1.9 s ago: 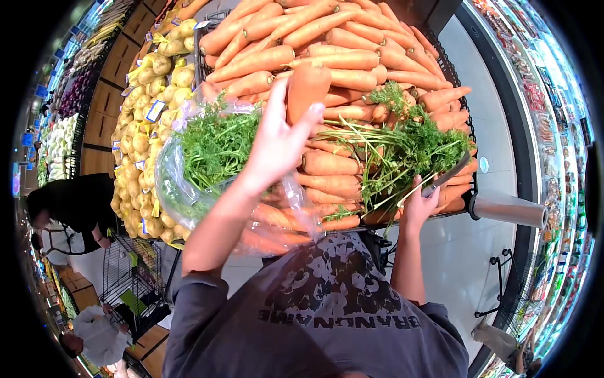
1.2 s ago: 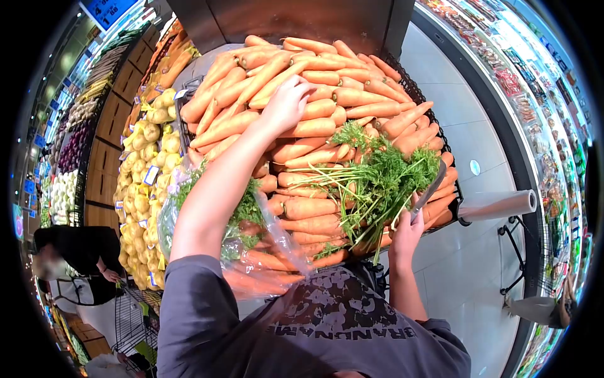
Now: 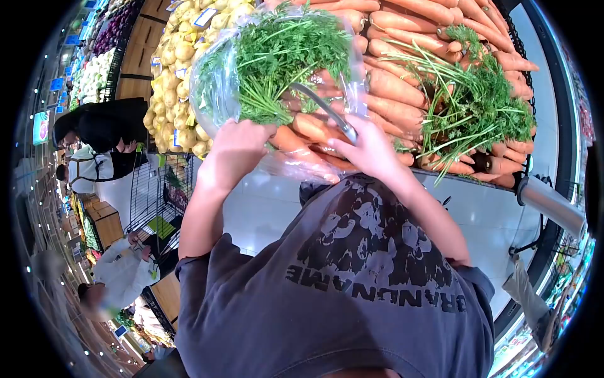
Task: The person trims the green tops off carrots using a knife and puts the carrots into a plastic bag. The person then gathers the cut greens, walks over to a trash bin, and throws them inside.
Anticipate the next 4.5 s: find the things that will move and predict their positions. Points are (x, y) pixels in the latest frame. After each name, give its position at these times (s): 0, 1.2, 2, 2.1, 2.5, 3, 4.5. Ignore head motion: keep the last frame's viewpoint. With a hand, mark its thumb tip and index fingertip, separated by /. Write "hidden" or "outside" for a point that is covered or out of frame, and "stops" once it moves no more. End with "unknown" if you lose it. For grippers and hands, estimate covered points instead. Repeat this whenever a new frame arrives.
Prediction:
curved knife: (326, 109) (360, 70) (490, 103) (480, 103) (438, 101) (438, 114) (453, 92)
clear plastic bag: (278, 90) (275, 89) (283, 77) stops
carrot: (318, 130) (345, 90) (437, 115) (428, 116) (399, 118) (413, 107) (418, 99)
left hand: (264, 149)/(266, 137) (219, 120)/(226, 110) (231, 138)/(240, 105) (251, 124)/(255, 87) (413, 115)/(416, 92) (423, 120)/(413, 88) (415, 121)/(416, 75)
right hand: (333, 145)/(334, 123) (341, 110)/(356, 85) (444, 113)/(444, 121) (429, 117)/(431, 122) (392, 131)/(405, 109) (439, 128)/(445, 120) (438, 112)/(441, 112)

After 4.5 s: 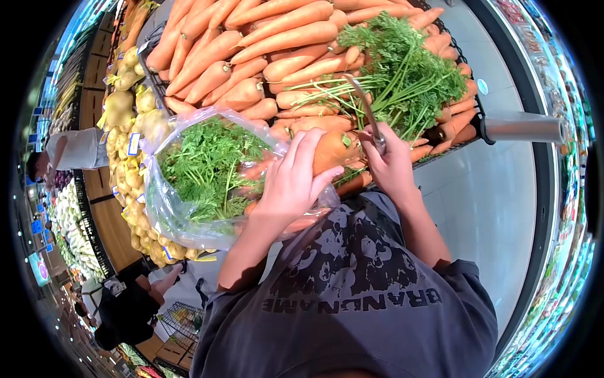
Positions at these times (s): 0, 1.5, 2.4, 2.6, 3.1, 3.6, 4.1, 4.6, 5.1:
curved knife: (367, 112) outside (308, 109) (280, 171) (327, 127) (351, 105) (307, 90) outside (268, 47)
clear plastic bag: (219, 178) (221, 170) (231, 177) (229, 172) (230, 179) (231, 187) (238, 197) (221, 181) (221, 181)
carrot: (333, 152) outside hidden hidden hidden hidden hidden hidden hidden
carrot: (266, 217) (266, 217) (266, 217) (284, 197) (285, 196) (188, 185) (153, 215) (232, 154) (333, 97)
leafy carrot top: hidden hidden hidden hidden hidden hidden (220, 212) (314, 169) (356, 63)
left hand: (341, 171)/(321, 130) (251, 195)/(242, 182) (263, 204)/(264, 187) (273, 207)/(272, 189) (274, 212)/(271, 188) (234, 195)/(218, 166) (166, 163)/(172, 109) unknown
right hand: (362, 140)/(366, 137) outside (323, 146)/(317, 138) (296, 196)/(294, 188) (310, 167)/(306, 163) (325, 150)/(317, 144) (279, 168)/(274, 120) outside (350, 24)/(368, 3)

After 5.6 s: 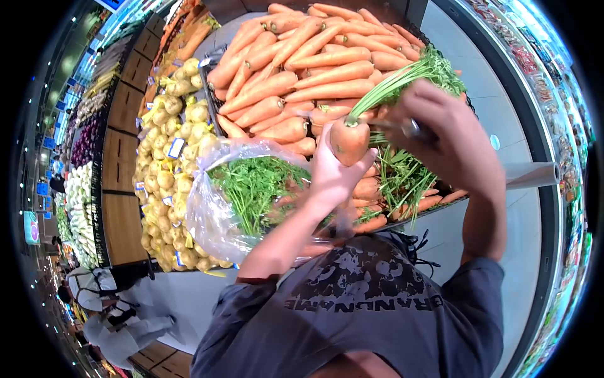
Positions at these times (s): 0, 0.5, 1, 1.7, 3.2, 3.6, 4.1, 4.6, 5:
curved knife: (392, 126) (384, 161) (386, 161) (401, 143) (384, 38) (415, 16) (405, 24) (398, 115) (287, 212)
carrot: (349, 140) (372, 168) (376, 167) (383, 179) (374, 52) (410, 24) (404, 39) hidden hidden
leafy carrot top: (411, 80) (422, 131) (427, 134) (440, 143) hidden hidden hidden hidden hidden
left hand: (376, 151)/(354, 126) (388, 180)/(377, 151) (387, 180)/(376, 147) (390, 196)/(383, 157) (370, 93)/(330, 54) (326, 144)/(332, 127) (343, 131)/(350, 120) (269, 223)/(268, 208) (280, 245)/(286, 223)
right hand: (398, 135)/(405, 122) (411, 176)/(418, 168) (414, 172)/(414, 167) (401, 169)/(401, 167) (380, 74)/(383, 74) (414, 33)/(417, 31) (412, 41)/(409, 35) (409, 120)/(396, 109) (306, 221)/(308, 216)

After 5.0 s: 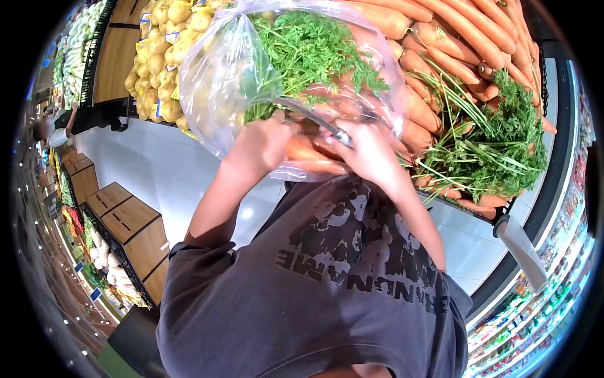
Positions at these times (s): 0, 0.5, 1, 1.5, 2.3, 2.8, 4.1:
curved knife: (313, 117) (314, 109) (492, 109) (545, 193) (474, 122) (469, 107) hidden
clear plastic bag: (288, 87) (292, 83) (323, 63) (331, 57) stops
carrot: (307, 150) (307, 130) (427, 105) (521, 140) (430, 108) (428, 109) hidden
left hand: (282, 149)/(303, 127) (281, 135)/(297, 105) (381, 105)/(387, 80) (530, 176)/(524, 112) (449, 132)/(451, 97) (443, 131)/(445, 82) (449, 103)/(471, 62)
right hand: (330, 141)/(334, 135) (310, 149)/(323, 126) (439, 148)/(461, 138) (514, 166)/(525, 157) (475, 138)/(483, 140) (478, 138)/(486, 139) unknown

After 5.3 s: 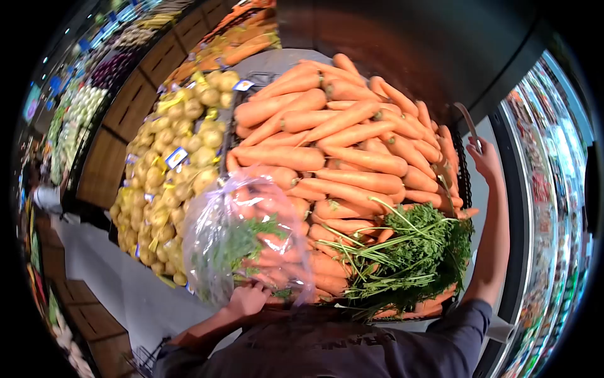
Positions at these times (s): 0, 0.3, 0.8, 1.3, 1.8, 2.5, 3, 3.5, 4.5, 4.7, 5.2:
curved knife: (469, 125) (446, 220) (286, 293) (268, 288) (294, 296) (294, 289) (315, 264) (414, 274) (402, 276) (352, 260) (371, 265)
clear plastic bag: (247, 241) (251, 242) (239, 254) (237, 251) (235, 255) (230, 256) (232, 256) (274, 254) stops
carrot: hidden hidden (269, 313) (269, 313) (265, 304) (249, 274) (248, 276) (205, 267) (280, 241) (319, 259) (336, 238)
left hand: (263, 297)/(264, 289) (262, 302)/(264, 294) (248, 304)/(248, 300) (245, 318)/(247, 307) (240, 315)/(247, 295) (231, 294)/(237, 272) (233, 299)/(232, 276) (219, 302)/(209, 274) (252, 267)/(283, 254) (312, 294)/(321, 284) (347, 271)/(336, 242)
right hand: (468, 145)/(470, 140) (440, 244)/(446, 230) (288, 315)/(288, 308) (276, 306)/(281, 299) (309, 314)/(306, 300) (295, 310)/(296, 299) (297, 285)/(298, 281) (359, 275)/(364, 267) (361, 297)/(361, 287) (371, 286)/(385, 276) (391, 287)/(408, 266)

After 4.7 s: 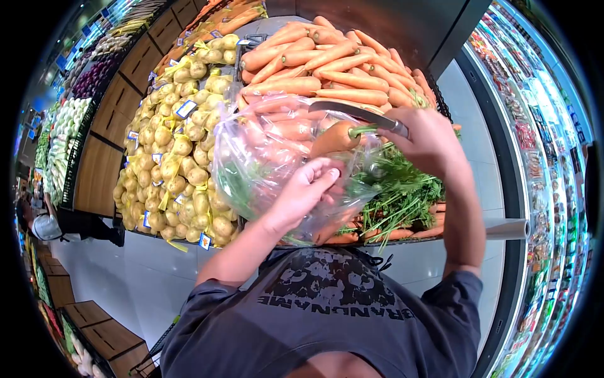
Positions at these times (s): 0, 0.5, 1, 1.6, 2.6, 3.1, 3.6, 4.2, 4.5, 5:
curved knife: (363, 115) (377, 81) (392, 161) (395, 171) (469, 195) (446, 170) (374, 103) (374, 115) (360, 134) (367, 145)
clear plastic bag: (288, 170) (288, 170) (288, 170) (288, 170) (288, 170) (288, 170) (288, 170) (297, 167) (297, 176) (271, 196)
carrot: (334, 139) (345, 124) (370, 168) (373, 177) (354, 156) (281, 21) (295, 7) (304, 14) hidden hidden
left hand: (335, 172)/(340, 168) (361, 141)/(346, 115) (385, 183)/(377, 149) (386, 192)/(379, 163) (372, 177)/(366, 144) (301, 16)/(288, 10) (293, 17)/outside outside (285, 140)/(299, 141) (274, 227)/(282, 227)
right hand: (385, 131)/(393, 129) (398, 96)/(402, 76) (407, 176)/(412, 173) (407, 187)/(413, 189) (441, 197)/(436, 198) (438, 179)/(439, 177) (376, 125)/(385, 119) (371, 132)/(377, 126) (361, 162)/(368, 144) (361, 181)/(361, 169)

